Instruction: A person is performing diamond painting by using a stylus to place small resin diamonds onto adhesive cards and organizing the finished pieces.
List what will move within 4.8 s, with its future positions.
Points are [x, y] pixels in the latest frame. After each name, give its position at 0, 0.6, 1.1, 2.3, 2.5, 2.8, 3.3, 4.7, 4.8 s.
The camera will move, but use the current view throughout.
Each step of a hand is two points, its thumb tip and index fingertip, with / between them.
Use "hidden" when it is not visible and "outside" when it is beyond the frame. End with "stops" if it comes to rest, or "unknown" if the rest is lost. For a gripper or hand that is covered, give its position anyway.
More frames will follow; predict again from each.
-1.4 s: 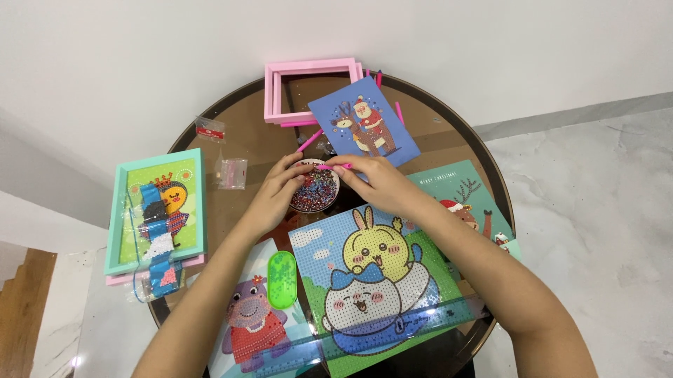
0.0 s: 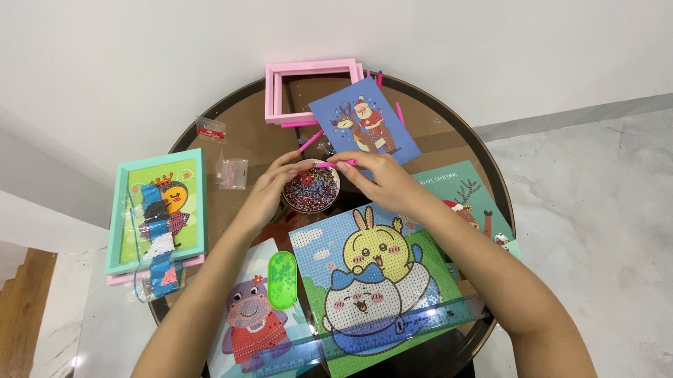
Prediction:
pink diamond painting stylus: [335, 164] [353, 150] [361, 148] [518, 161] [540, 191] [530, 201] [507, 202] [499, 205] [499, 205]
left hand: [296, 176]/[315, 165] [304, 180]/[306, 169] [302, 184]/[309, 175] [298, 177]/[295, 177] stops
right hand: [340, 166]/[328, 161] [366, 137]/[349, 145] [349, 158]/[354, 142] [520, 157]/[511, 156] [544, 186]/[534, 190] [522, 188]/[520, 202] [502, 193]/[496, 205] [490, 199]/[481, 211] [490, 199]/[481, 211]

